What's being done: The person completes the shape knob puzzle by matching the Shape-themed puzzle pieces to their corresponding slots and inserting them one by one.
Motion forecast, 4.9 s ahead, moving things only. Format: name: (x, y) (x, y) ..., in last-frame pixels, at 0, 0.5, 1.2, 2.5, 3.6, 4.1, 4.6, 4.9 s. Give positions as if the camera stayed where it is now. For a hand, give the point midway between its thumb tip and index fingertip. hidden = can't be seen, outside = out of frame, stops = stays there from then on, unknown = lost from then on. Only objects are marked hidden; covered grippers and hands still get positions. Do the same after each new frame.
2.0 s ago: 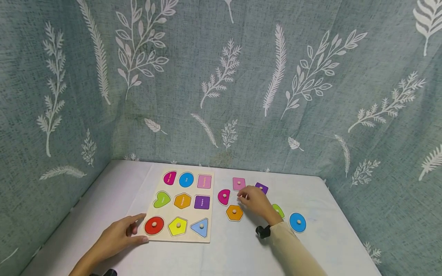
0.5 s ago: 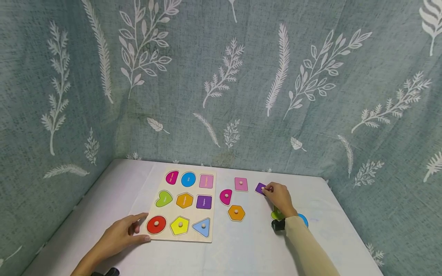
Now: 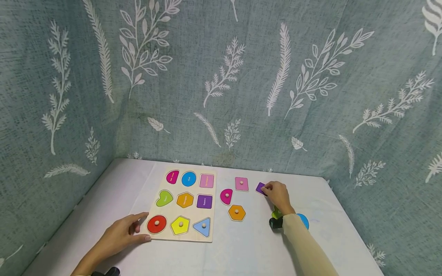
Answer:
purple square puzzle piece: (263, 189) (263, 189) (260, 191) (243, 195) (229, 196) (222, 198) (213, 199) (208, 201)
right hand: (257, 188) (258, 188) (254, 190) (237, 194) (224, 196) (216, 198) (208, 199) (203, 200)

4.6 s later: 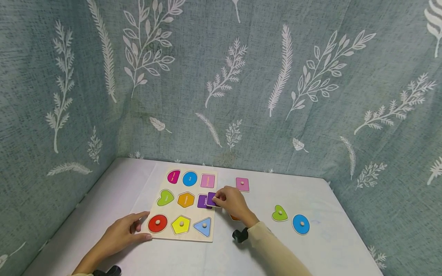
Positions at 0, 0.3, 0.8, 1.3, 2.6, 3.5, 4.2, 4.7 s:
purple square puzzle piece: (214, 199) (209, 201) (205, 201) stops
right hand: (209, 199) (204, 200) (199, 201) (198, 201) (217, 206) (230, 212) stops

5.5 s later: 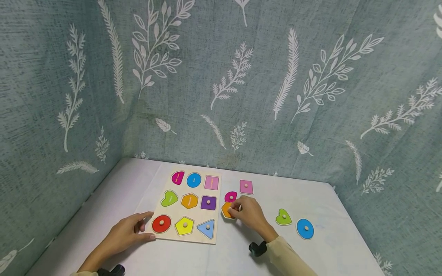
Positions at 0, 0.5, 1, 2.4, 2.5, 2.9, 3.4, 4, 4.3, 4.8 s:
orange hexagon puzzle piece: (229, 210) (223, 206) (215, 205) (193, 202) (192, 202) stops
right hand: (224, 211) (218, 207) (211, 204) (190, 201) (189, 201) (186, 200) (185, 201) (185, 199) (190, 199) (213, 201)

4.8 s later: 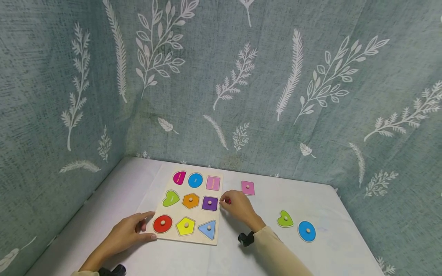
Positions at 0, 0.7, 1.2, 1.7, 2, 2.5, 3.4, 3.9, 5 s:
green heart puzzle piece: (285, 219) (285, 219) (285, 219) (285, 219) (285, 220) (284, 219) (276, 217) (270, 216) (249, 208)
right hand: (215, 202) (249, 210) (266, 215) (276, 216) (280, 218) (280, 218) (272, 214) (265, 214) (244, 207)

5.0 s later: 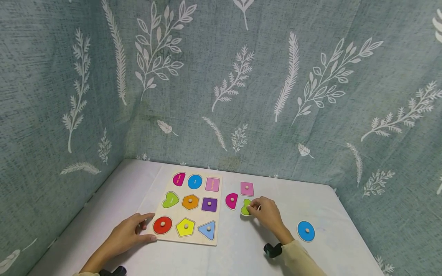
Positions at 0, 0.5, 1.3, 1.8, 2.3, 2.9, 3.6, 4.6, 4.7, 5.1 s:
green heart puzzle piece: (248, 208) (234, 207) (209, 205) (194, 204) (177, 205) (169, 204) (168, 201) stops
right hand: (243, 207) (230, 206) (205, 204) (190, 203) (174, 204) (165, 204) (165, 200) (165, 199) (166, 199) (178, 195)

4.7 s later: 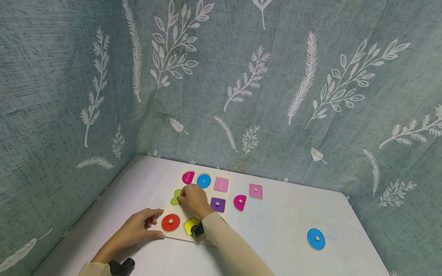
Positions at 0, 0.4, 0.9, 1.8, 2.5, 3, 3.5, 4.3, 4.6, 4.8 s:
right hand: (175, 197) (187, 194) (219, 198) (257, 199) (256, 193) (251, 191) (249, 189) (251, 191) (249, 192) (246, 192)

